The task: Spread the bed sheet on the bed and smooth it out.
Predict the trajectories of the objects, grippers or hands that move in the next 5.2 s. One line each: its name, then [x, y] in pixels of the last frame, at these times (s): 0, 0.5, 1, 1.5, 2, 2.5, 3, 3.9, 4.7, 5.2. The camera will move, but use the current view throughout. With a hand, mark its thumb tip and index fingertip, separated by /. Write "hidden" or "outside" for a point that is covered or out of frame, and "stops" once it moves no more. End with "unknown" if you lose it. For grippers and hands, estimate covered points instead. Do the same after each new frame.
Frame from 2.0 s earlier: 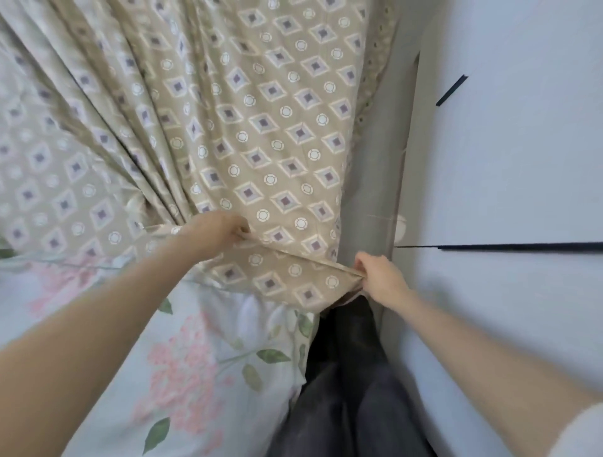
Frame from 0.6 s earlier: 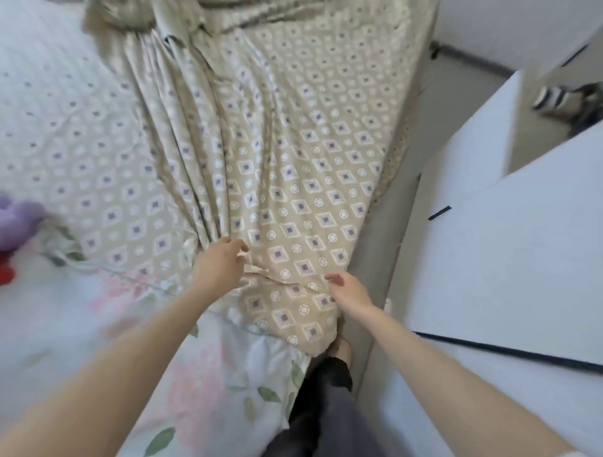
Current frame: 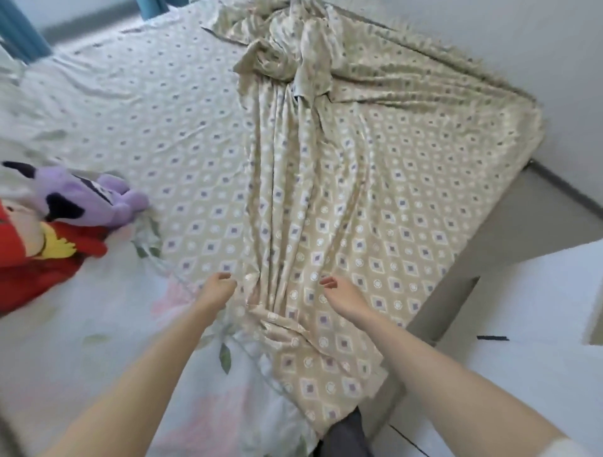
beige diamond-patterned bed sheet: [358, 160] [358, 160] [328, 165] [288, 162] [256, 173] [254, 181] [247, 186] [261, 181] [285, 190] [328, 161]
left hand: [233, 283]/[229, 275] [259, 228]/[240, 232] [249, 214]/[247, 220] [183, 220]/[184, 221] [155, 238]/[152, 238] [182, 228]/[164, 227] [167, 238]/[157, 232] [190, 213]/[173, 214] [206, 247]/[205, 234] [233, 269]/[236, 254]
right hand: [325, 285]/[319, 281] [319, 236]/[313, 231] [316, 228]/[309, 224] [282, 225]/[277, 220] [252, 242]/[246, 229] [244, 239]/[235, 234] [239, 267]/[219, 244] [243, 258]/[243, 264] [256, 276]/[257, 276] [286, 294]/[278, 291]

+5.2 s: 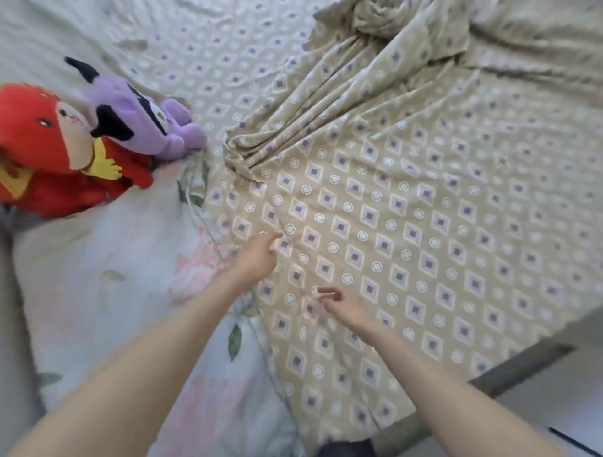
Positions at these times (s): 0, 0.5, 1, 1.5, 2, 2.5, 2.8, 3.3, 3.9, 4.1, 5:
left hand: [270, 249]/[280, 230] [356, 28]/outside unknown
right hand: [323, 300]/[315, 291] [547, 106]/[536, 75] unknown

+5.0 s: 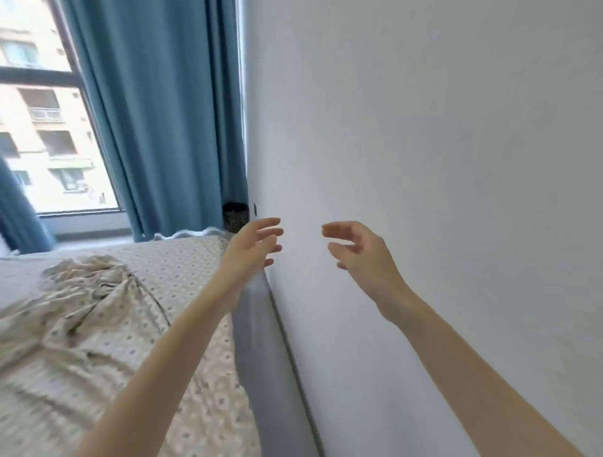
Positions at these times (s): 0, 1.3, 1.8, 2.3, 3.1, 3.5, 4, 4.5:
beige diamond-patterned bed sheet: [94, 367] [94, 367] [94, 367] [94, 367] [94, 367] [94, 367] [94, 367] [56, 282]
left hand: [274, 235]/[282, 219] [177, 145]/[177, 140] [162, 138]/[160, 137] [148, 137]/[145, 137] [116, 157]/[112, 156] [115, 176]/[112, 180] [89, 205]/[85, 208] [73, 239]/[72, 245]
right hand: [333, 243]/[324, 225] [201, 152]/[195, 149] [185, 136]/[178, 133] [171, 128]/[166, 126] [121, 140]/[118, 139] [104, 161]/[101, 162] [78, 203]/[79, 209] [55, 253]/[46, 264]

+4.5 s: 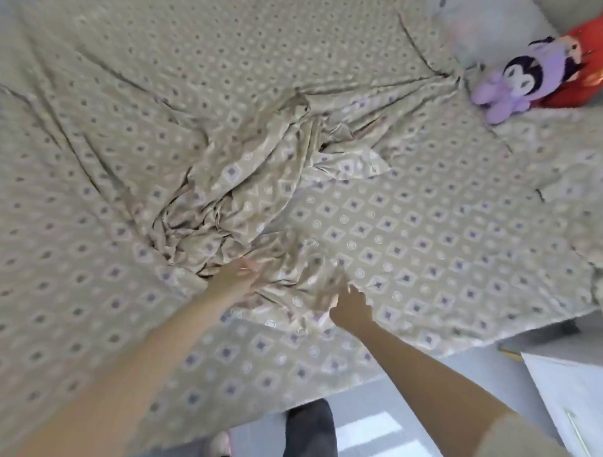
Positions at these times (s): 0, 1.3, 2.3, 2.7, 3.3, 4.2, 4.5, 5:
beige diamond-patterned bed sheet: [226, 160] [220, 156] [171, 168] [137, 150] [85, 189] [146, 174] [152, 165] [151, 171]
left hand: [257, 272]/[260, 266] outside unknown
right hand: [338, 308]/[342, 285] outside unknown

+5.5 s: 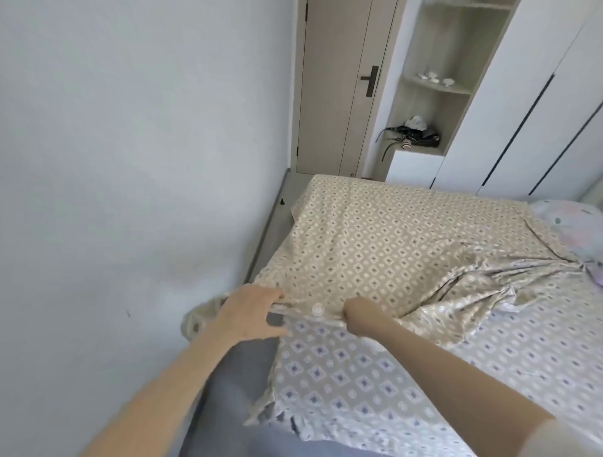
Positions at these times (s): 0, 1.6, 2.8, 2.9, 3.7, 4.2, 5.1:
beige diamond-patterned bed sheet: [405, 254] [342, 288] [348, 292] [350, 292] [389, 263] stops
left hand: [287, 323]/[281, 301] [232, 392]/[233, 395] [249, 421]/[260, 410] [259, 400]/[268, 393] [360, 317]/[373, 303] [503, 320]/[504, 312] [536, 272]/[545, 269]
right hand: [357, 320]/[355, 322] [315, 416]/[302, 395] [311, 434]/[307, 425] [315, 424]/[312, 419] [455, 377]/[450, 362] outside/[596, 377] [592, 303]/[577, 298]

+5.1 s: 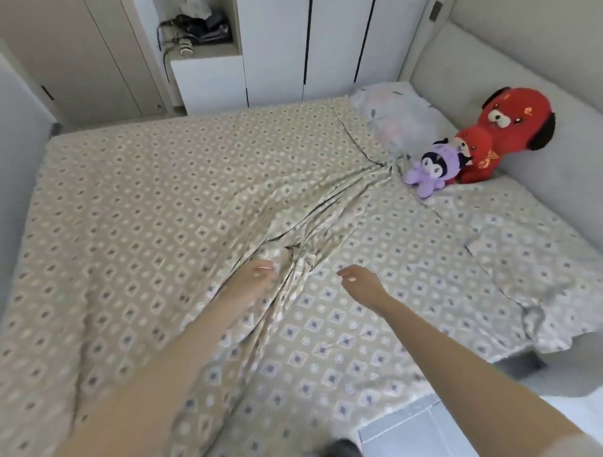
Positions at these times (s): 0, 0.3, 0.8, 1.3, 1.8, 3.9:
beige diamond-patterned bed sheet: [198, 236] [198, 236] [222, 231] [227, 232] [236, 257] [306, 311]
left hand: [268, 274]/[277, 266] [271, 249]/[276, 241] [267, 249]/[269, 242] [287, 280]/[284, 267] [384, 344]/[376, 332] outside/[427, 444]
right hand: [348, 280]/[338, 273] [323, 254]/[315, 246] [306, 259]/[303, 253] [320, 255]/[329, 259] [423, 299]/[438, 314] [503, 433]/[482, 412]

